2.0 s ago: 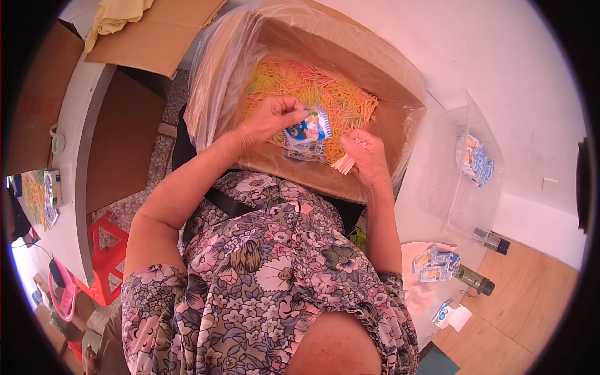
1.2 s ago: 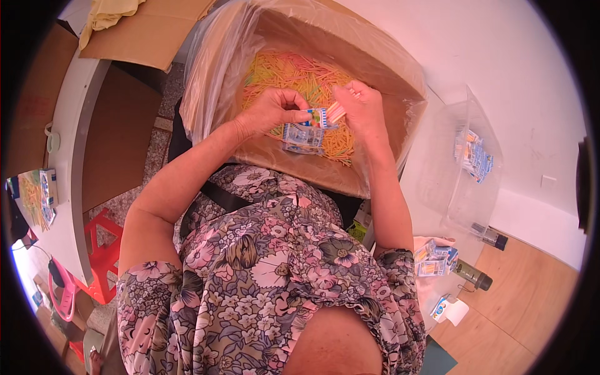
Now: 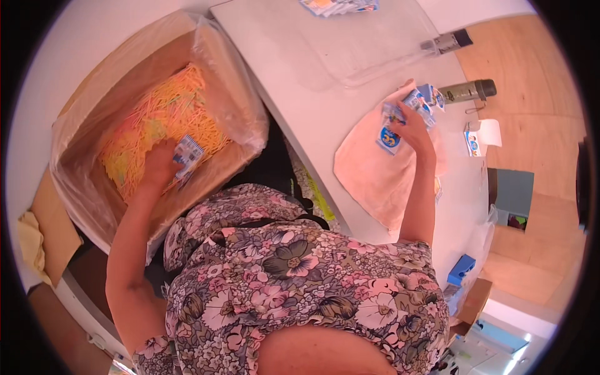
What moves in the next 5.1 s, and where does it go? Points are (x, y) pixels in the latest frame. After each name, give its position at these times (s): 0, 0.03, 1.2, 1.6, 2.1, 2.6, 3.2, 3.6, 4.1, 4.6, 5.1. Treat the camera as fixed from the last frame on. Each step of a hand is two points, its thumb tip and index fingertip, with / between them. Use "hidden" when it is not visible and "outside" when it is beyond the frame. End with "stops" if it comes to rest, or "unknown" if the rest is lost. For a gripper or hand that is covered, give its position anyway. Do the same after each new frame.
blue and white candy packet: (390, 134) (389, 134) hidden (412, 136) stops
blue and white candy packet: (188, 154) (188, 154) (179, 153) (186, 147) (178, 160) (180, 158) (179, 157) (180, 157) (154, 147) (178, 153) (189, 164)
bundle of colorful candy straws: hidden hidden hidden hidden hidden hidden (152, 109) (134, 109) (156, 98) (171, 111) (161, 148)
left hand: (177, 165)/(175, 148) (178, 166)/(175, 148) (173, 160)/(168, 148) (181, 157)/(177, 150) (176, 174)/(176, 172) (180, 174)/(179, 174) (179, 171)/(177, 173) (179, 172)/(176, 173) (154, 152)/(158, 149) (176, 160)/(176, 152) (190, 169)/(188, 163)
right hand: (394, 120)/(396, 105) (392, 120)/(395, 105) (379, 112)/(385, 103) (202, 139)/(192, 124) (173, 116)/(172, 113) (159, 105)/(156, 102) (145, 114)/(149, 117) (123, 117)/(127, 119) (143, 87)/(146, 102) (159, 111)/(156, 112) (152, 131)/(144, 132)

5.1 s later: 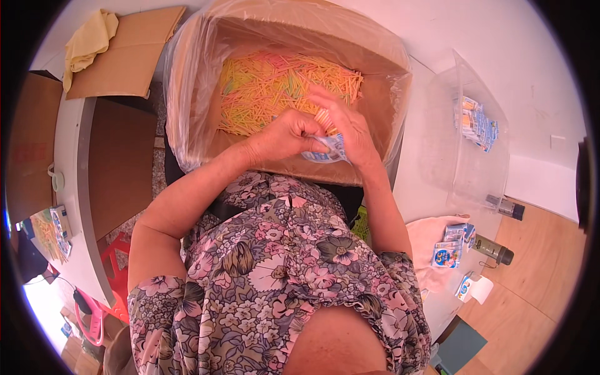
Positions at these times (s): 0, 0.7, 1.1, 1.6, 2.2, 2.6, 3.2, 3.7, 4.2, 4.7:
blue and white candy packet: (325, 148) (313, 123) (313, 124) (319, 133) (310, 135) (313, 133) (315, 134) (365, 168) (388, 208) (447, 251)
bundle of colorful candy straws: (327, 120) (334, 160) (362, 144) (354, 157) (349, 137) (357, 133) (335, 116) hidden hidden hidden
left hand: (323, 152)/(324, 146) (308, 125)/(316, 121) (309, 120)/(313, 124) (314, 133)/(317, 130) (309, 145)/(317, 137) (307, 141)/(308, 135) (314, 141)/(321, 136) (361, 161)/(358, 164) (347, 159)/(348, 157) (286, 128)/(287, 115)
right hand: (340, 105)/(322, 92) (330, 138)/(335, 140) (353, 115)/(362, 128) (338, 147)/(350, 151) (342, 107)/(353, 120) (352, 103)/(360, 116) (331, 117)/(337, 114) (364, 170)/(382, 144) (410, 226)/(416, 216) (462, 252)/(472, 249)

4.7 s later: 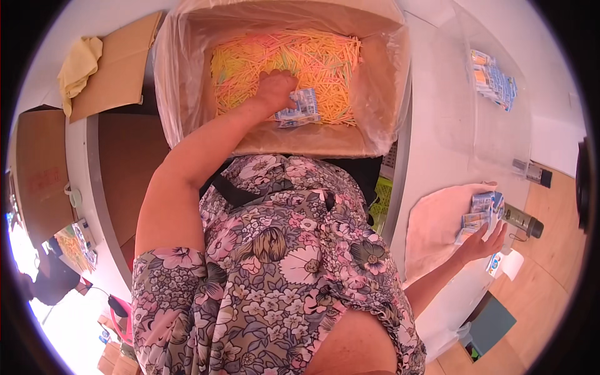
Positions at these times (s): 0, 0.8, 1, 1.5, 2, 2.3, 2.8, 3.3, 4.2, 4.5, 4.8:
blue and white candy packet: (300, 105) (303, 101) (301, 101) (297, 99) (298, 102) (300, 101) (298, 102) (301, 98) (292, 101) (270, 57) (267, 56)
blue and white candy packet: hidden hidden hidden hidden hidden hidden hidden hidden (291, 118) (289, 105) (279, 111)
bundle of colorful candy straws: hidden hidden hidden hidden (318, 43) (311, 49) (330, 41) (331, 89) (320, 103) (324, 85) (320, 55)
left hand: (290, 106)/(288, 92) (293, 109)/(297, 103) (296, 111)/(301, 105) (294, 114)/(299, 112) (291, 116)/(297, 114) (296, 119)/(296, 115) (294, 123)/(290, 115) (286, 108)/(290, 101) (291, 103)/(288, 100) (271, 57)/(271, 62) (269, 52)/(272, 57)
right hand: (490, 224)/(501, 221) (343, 69)/(340, 67) (335, 61)/(329, 55) (332, 70)/(326, 64) (322, 57)/(327, 55) (302, 41)/(301, 46) (323, 42)/(333, 36) (315, 99)/(317, 90) (312, 118)/(314, 110) (309, 93)/(320, 88) (309, 49)/(312, 62)

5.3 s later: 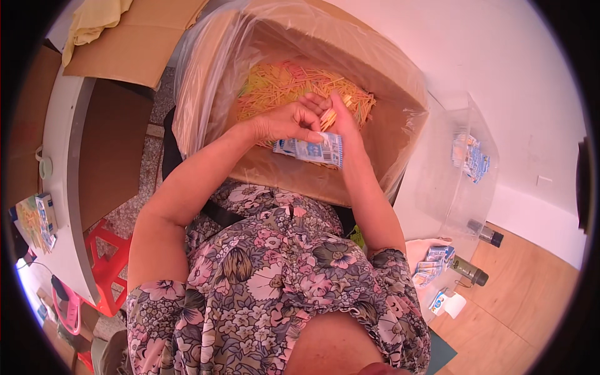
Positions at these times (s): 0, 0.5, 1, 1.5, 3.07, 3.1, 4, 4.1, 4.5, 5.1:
blue and white candy packet: (320, 149) (323, 156) (328, 150) (335, 133) (331, 141) (331, 141) (427, 259) (426, 278) (426, 287) (427, 259)
blue and white candy packet: (284, 147) (284, 147) (284, 147) (284, 147) (284, 147) (284, 147) (284, 147) (284, 147) (284, 147) (311, 147)
bundle of colorful candy straws: (333, 113) (330, 112) (345, 124) (378, 156) (370, 146) (366, 143) hidden hidden hidden hidden
clear plastic bin: (457, 166) (457, 166) (457, 166) (457, 166) (457, 166) (457, 166) (458, 186) (460, 206) (456, 205) (457, 178)
left hand: (318, 144)/(316, 143) (321, 146)/(319, 147) (326, 142)/(320, 142) (327, 125)/(324, 133) (323, 137)/(324, 135) (324, 138)/(325, 136) (293, 145)/(292, 136) (295, 144)/(297, 132) (278, 137)/(289, 120) (279, 133)/(288, 122)
right hand: (336, 89)/(327, 105) (308, 114)/(306, 103) (340, 112)/(343, 122) (371, 136)/(374, 145) (365, 121)/(372, 135) (364, 119)/(370, 132) (436, 257)/(442, 247) (435, 275)/(440, 266) (434, 288)/(439, 284) (438, 260)/(444, 254)

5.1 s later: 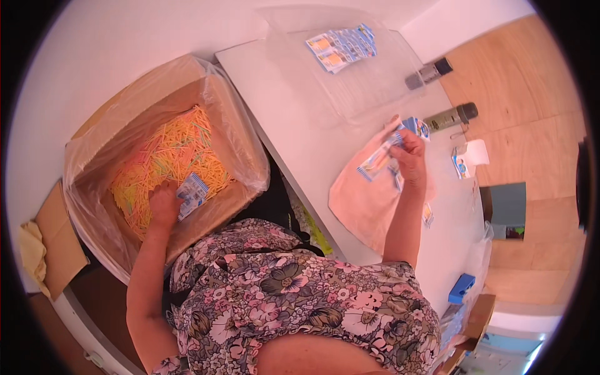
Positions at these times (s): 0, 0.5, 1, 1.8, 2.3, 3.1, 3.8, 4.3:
blue and white candy packet: (380, 157) (399, 175) (391, 178) stops
blue and white candy packet: (191, 192) (183, 185) (182, 184) (76, 215) (76, 218) (80, 214) stops
left hand: (178, 202)/(173, 190) (172, 196)/(170, 189) (178, 188)/(177, 184) (88, 212)/(85, 200) (89, 223)/(82, 211) (92, 219)/(87, 209) (92, 215)/(88, 204) (93, 215)/(89, 203)
right hand: (391, 146)/(391, 135) (405, 168)/(405, 160) (306, 177)/(301, 165) (149, 189)/(146, 182) (136, 169)/(135, 165) (127, 154)/(128, 161) (154, 193)/(155, 188) (135, 174)/(138, 178)

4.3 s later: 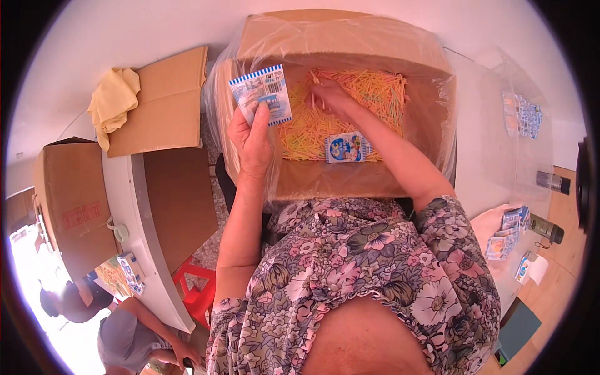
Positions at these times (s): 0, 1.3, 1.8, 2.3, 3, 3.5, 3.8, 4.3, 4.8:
blue and white candy packet: (262, 97) (324, 123) (327, 122) (366, 151) (370, 142) (382, 162) (381, 150) (371, 135) (374, 122)
bundle of colorful candy straws: (315, 86) (340, 95) (345, 82) (366, 120) (400, 136) (397, 117) (398, 123) (422, 127) (420, 127)
left hand: (262, 105)/(261, 91) (317, 129)/(320, 125) (321, 129)/(326, 124) (362, 154)/(367, 151) (365, 149)/(370, 144) (379, 162)/(383, 161) (378, 154)/(379, 153) (369, 131)/(375, 129) (365, 127)/(367, 124)
right hand: (306, 90)/(305, 96) (329, 82)/(328, 93) (340, 59)/(340, 63) (368, 92)/(365, 112) (389, 128)/(391, 146) (399, 98)/(390, 122) (393, 111)/(382, 130) (421, 103)/(420, 123) (415, 100)/(414, 121)

